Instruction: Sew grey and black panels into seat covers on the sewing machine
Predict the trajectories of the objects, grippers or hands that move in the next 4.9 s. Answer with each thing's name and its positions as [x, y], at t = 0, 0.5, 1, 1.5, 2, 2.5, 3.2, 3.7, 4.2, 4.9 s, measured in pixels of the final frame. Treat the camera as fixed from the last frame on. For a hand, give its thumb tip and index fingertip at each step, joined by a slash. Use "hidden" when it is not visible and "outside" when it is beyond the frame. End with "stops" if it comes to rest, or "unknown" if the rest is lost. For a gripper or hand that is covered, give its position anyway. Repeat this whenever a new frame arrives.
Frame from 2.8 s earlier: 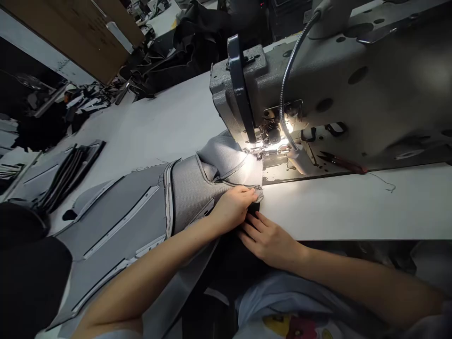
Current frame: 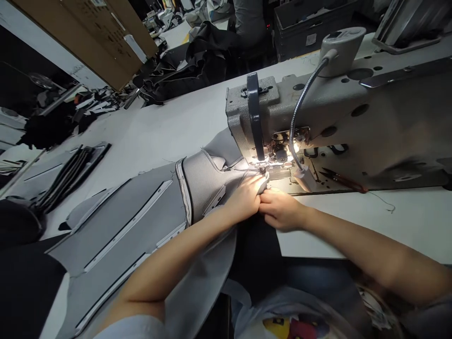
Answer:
grey seat cover with white seam strips: [173, 218] [172, 217] [174, 212] [176, 212] [178, 209] [177, 206] [179, 203] [179, 200] stops
left hand: [255, 193]/[265, 178] [244, 204]/[252, 202] [254, 193]/[261, 178] [251, 194]/[263, 182] [252, 192]/[262, 180] [252, 182]/[262, 175] [254, 191]/[263, 174] [249, 192]/[259, 174] [256, 199]/[262, 176] [247, 206]/[260, 182]
right hand: [261, 210]/[260, 210] [238, 225]/[243, 224] [266, 243]/[242, 225] [263, 214]/[257, 211] [263, 213]/[255, 206] [271, 213]/[256, 204] [269, 221]/[252, 211] [269, 233]/[250, 221] [252, 230]/[247, 223] [235, 320]/[219, 318]

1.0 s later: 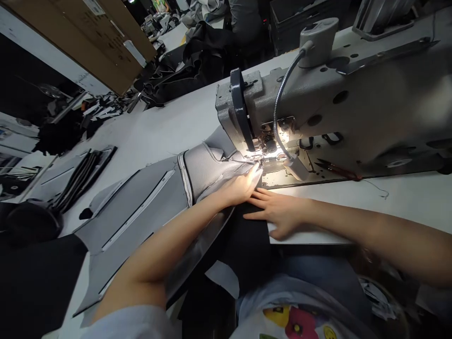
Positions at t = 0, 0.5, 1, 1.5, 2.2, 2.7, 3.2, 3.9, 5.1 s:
grey seat cover with white seam strips: [177, 205] [178, 205] [180, 202] [179, 200] [180, 197] [181, 194] [180, 191] [181, 191] [183, 186]
left hand: [252, 186]/[259, 172] [249, 187]/[260, 175] [250, 185]/[260, 174] [249, 175]/[259, 169] [252, 184]/[260, 168] [247, 185]/[257, 168] [254, 192]/[259, 170] [245, 198]/[257, 176] unknown
right hand: [264, 233]/[241, 216] [261, 205]/[255, 203] [261, 204]/[253, 199] [268, 204]/[253, 196] [267, 212]/[250, 203] [266, 223]/[248, 213] [250, 221]/[246, 215] [235, 301]/[219, 299] [237, 259]/[236, 258]

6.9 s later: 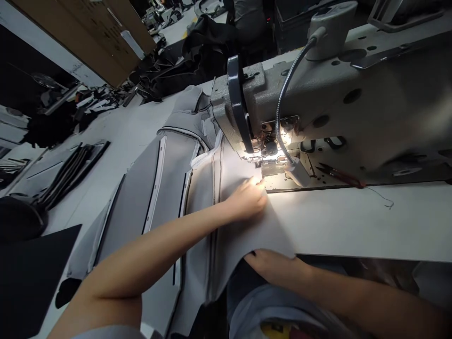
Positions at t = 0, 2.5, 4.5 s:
grey seat cover with white seam strips: [180, 184] [184, 148] [169, 152]
left hand: [262, 196]/[263, 182] [252, 194]/[263, 187] [247, 160]/[250, 162]
right hand: [257, 256]/[245, 256] [254, 227]/[257, 231] [260, 213]/[249, 205]

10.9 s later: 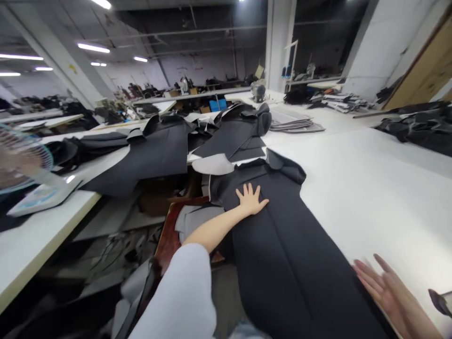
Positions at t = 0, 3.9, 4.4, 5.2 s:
black seat cover with light grey flaps: [282, 235] [331, 220] [298, 228] [349, 228]
left hand: [272, 201]/[264, 189] [386, 254]/[387, 222] [319, 193]/[323, 191] [386, 261]/[437, 269]

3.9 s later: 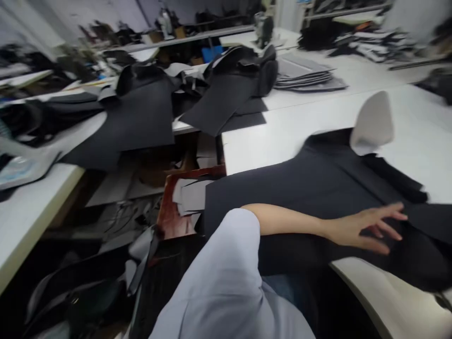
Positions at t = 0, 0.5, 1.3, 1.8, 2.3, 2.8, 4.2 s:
black seat cover with light grey flaps: [328, 202] [289, 210] [349, 213] [381, 244] outside outside [400, 248]
left hand: [387, 246]/[397, 209] [320, 172]/[326, 169] [382, 247]/[438, 256] [410, 216]/outside unknown

